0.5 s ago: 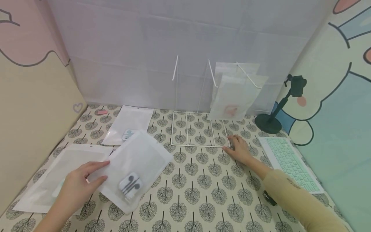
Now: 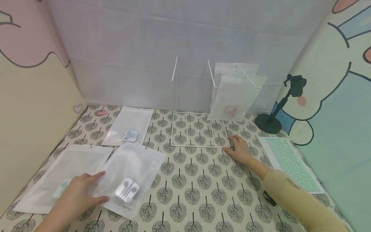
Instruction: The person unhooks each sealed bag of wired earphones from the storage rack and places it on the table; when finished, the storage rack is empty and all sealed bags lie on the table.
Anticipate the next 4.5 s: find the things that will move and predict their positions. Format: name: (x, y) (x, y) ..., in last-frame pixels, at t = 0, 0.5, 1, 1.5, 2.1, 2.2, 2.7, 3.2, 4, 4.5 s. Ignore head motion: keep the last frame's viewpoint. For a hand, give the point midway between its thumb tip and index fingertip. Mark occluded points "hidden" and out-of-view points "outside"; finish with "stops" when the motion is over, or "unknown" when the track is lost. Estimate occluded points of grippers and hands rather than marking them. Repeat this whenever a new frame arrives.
left hand: (105, 186) (113, 196) (114, 199) (115, 183) (155, 137) (160, 133) (169, 130) (171, 133) stops

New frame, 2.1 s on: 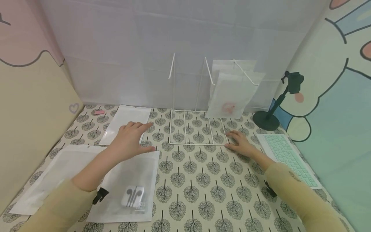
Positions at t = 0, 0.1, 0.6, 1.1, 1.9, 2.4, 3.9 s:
sealed bag with pink earphones: (232, 96) (232, 96) (232, 96) (232, 96) (232, 96) (232, 96) (240, 99)
left hand: (153, 136) (158, 132) (168, 129) (170, 132) stops
right hand: (225, 140) (225, 140) (225, 140) (225, 139) (239, 125) (249, 103) (250, 108)

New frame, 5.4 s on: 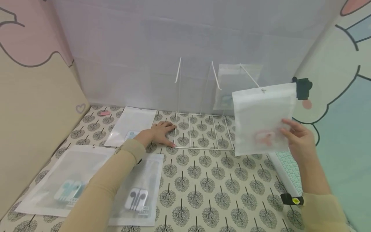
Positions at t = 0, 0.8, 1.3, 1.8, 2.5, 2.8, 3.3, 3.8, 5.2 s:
sealed bag with pink earphones: (263, 119) (258, 127) (250, 146) (241, 162) (229, 185) (219, 185) (205, 187) (194, 189) (193, 190)
right hand: (281, 125) (276, 131) (265, 145) unknown

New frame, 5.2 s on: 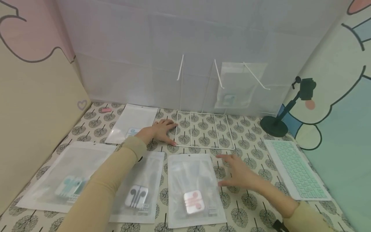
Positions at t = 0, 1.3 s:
right hand: (216, 170) (256, 90)

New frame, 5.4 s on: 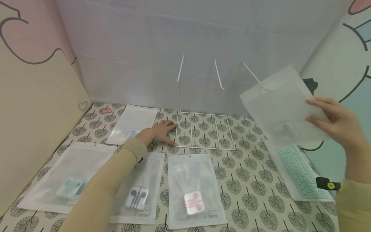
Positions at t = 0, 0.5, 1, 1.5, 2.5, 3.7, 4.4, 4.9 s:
sealed bag with light blue earphones: (285, 108) (290, 114) (294, 118) (286, 131) (268, 165) (254, 181) (252, 184) (246, 187)
right hand: (306, 111) (314, 117) (321, 121) (309, 135) (286, 162) (269, 175) (267, 186) (259, 188)

